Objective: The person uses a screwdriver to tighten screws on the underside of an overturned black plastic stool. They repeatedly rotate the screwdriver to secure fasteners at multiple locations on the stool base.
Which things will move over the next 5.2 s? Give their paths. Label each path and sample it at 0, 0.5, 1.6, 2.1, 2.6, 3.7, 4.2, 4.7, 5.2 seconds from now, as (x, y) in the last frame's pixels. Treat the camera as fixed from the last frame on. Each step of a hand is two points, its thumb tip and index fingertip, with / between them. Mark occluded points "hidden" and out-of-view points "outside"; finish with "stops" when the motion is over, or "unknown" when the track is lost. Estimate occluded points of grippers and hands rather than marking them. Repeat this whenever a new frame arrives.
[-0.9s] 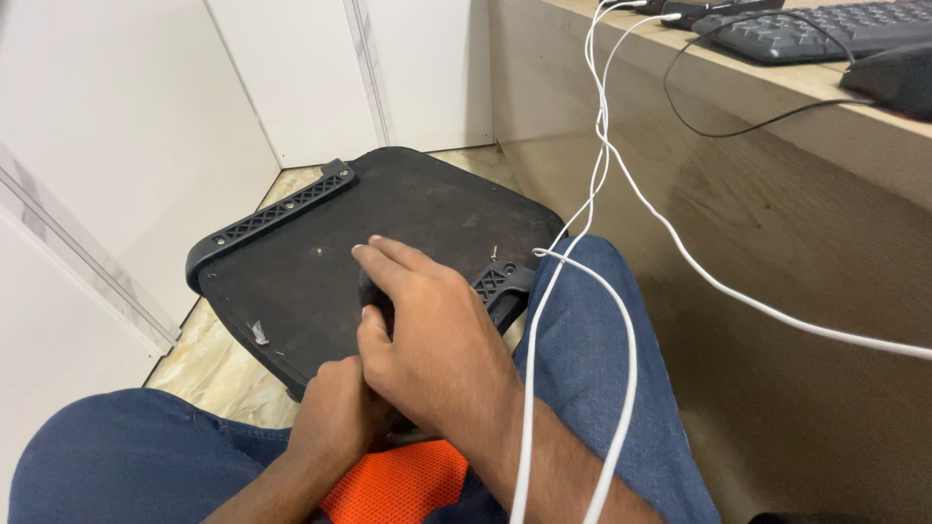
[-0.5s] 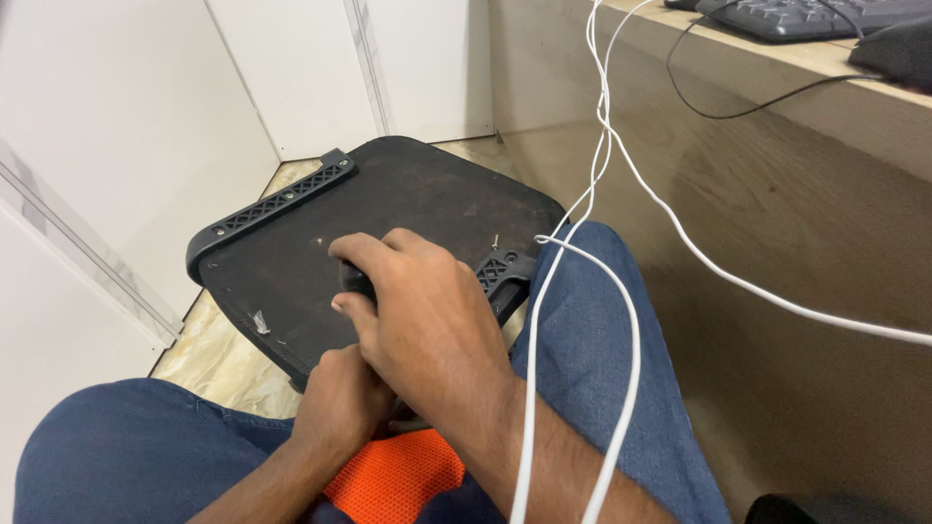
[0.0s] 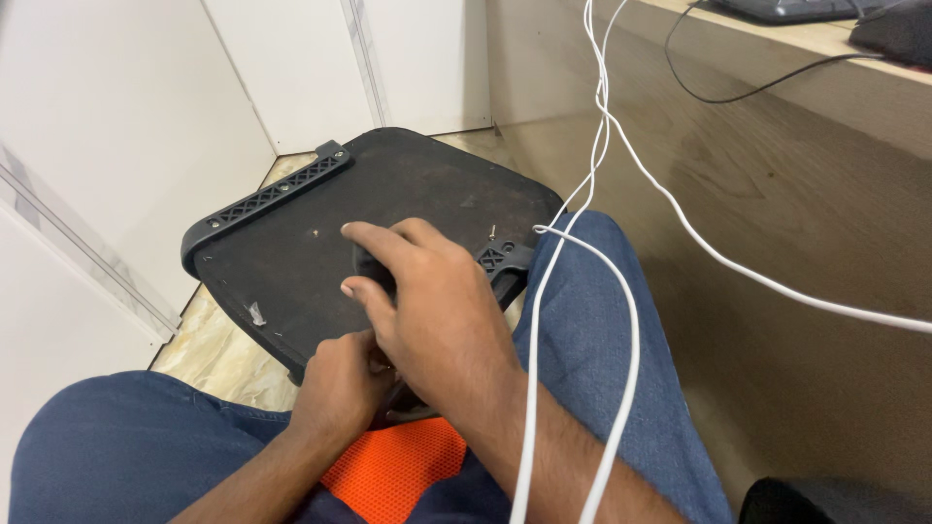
black-handled screwdriver: (370, 265) (340, 274) (350, 272) (356, 274) (353, 278) (355, 268) (339, 282) (349, 268) (348, 269)
right hand: (346, 285)/(350, 230) (338, 304)/(323, 239) (343, 301)/(348, 239) (338, 306)/(346, 230) (327, 316)/(363, 266) (331, 303)/(354, 244) (343, 300)/(319, 236) (346, 290)/(335, 225) (330, 296)/(342, 244)

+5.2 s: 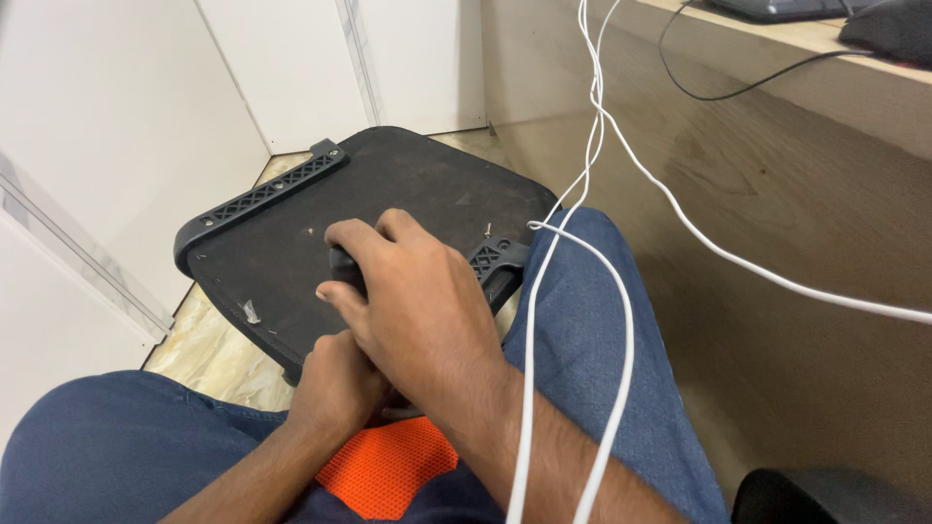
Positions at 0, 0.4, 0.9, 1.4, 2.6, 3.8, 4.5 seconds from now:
right hand: (326, 293)/(338, 241) (321, 291)/(307, 240) (315, 293)/(326, 243) (307, 296)/(320, 252) (324, 302)/(324, 243) (326, 297)/(337, 239) (312, 306)/(350, 268)

